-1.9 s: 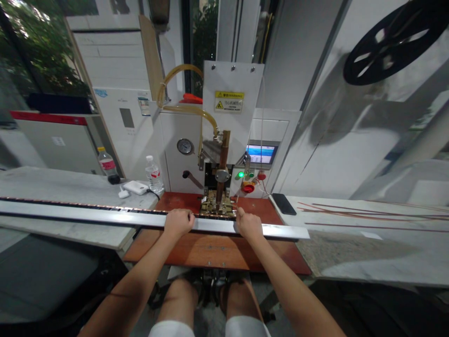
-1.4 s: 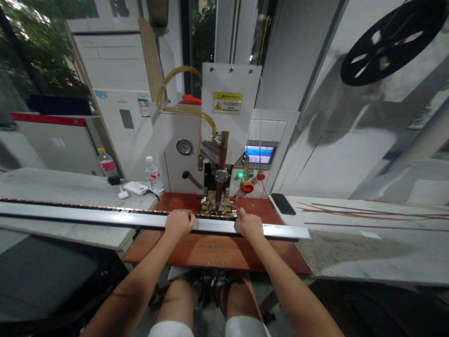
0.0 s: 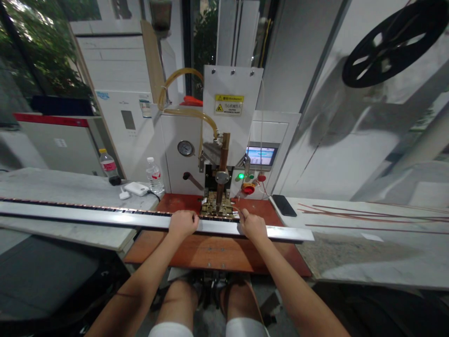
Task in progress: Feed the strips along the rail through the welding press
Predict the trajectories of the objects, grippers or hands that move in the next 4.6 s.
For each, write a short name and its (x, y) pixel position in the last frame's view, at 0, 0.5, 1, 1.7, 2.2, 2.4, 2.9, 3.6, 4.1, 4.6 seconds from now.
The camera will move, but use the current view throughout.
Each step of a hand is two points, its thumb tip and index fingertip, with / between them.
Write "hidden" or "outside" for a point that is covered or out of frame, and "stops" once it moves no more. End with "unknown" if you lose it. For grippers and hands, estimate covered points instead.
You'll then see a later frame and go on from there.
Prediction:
left hand: (196, 215)/(193, 219) (197, 215)/(194, 219) (197, 214)/(194, 218) (197, 213)/(194, 217) (197, 211)/(193, 216) (198, 211)/(193, 216) (197, 211)/(194, 217) (196, 210)/(194, 217) (186, 205)/(189, 209) (188, 211)/(186, 217)
right hand: (241, 214)/(244, 216) (242, 214)/(245, 216) (242, 213)/(244, 214) (242, 212)/(243, 213) (240, 210)/(241, 211) (240, 210)/(241, 211) (233, 208)/(233, 210) (229, 211)/(230, 213) stops

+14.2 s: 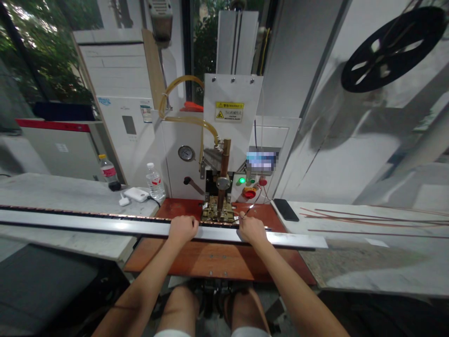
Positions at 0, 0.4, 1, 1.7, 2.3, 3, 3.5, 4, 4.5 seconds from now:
left hand: (195, 220)/(192, 225) (198, 219)/(195, 224) (199, 217)/(194, 222) (199, 215)/(194, 220) (199, 215)/(194, 220) (199, 215)/(195, 220) (196, 210)/(199, 216) (190, 216)/(189, 221) (189, 216)/(186, 221)
right hand: (242, 220)/(242, 219) (243, 219)/(243, 218) (241, 217)/(242, 217) (241, 215)/(241, 216) (244, 212)/(244, 215) (231, 215)/(232, 217) stops

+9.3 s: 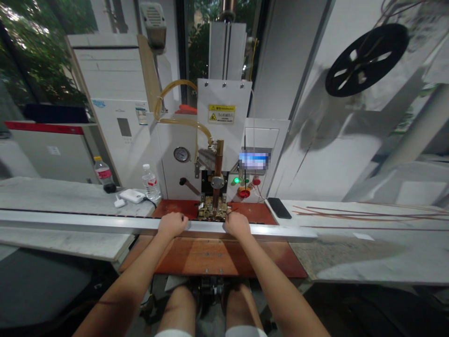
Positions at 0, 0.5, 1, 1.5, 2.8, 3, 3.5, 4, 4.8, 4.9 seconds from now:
left hand: (185, 217)/(181, 223) (185, 218)/(181, 224) (184, 219)/(182, 224) (184, 219)/(181, 224) (189, 219)/(186, 224) (190, 219)/(187, 224) (192, 219)/(188, 224) (193, 219)/(190, 224) stops
right hand: (228, 217)/(228, 217) (228, 218)/(228, 219) (229, 221)/(229, 219) (229, 221)/(229, 217) (234, 219)/(233, 215) (234, 218)/(233, 215) stops

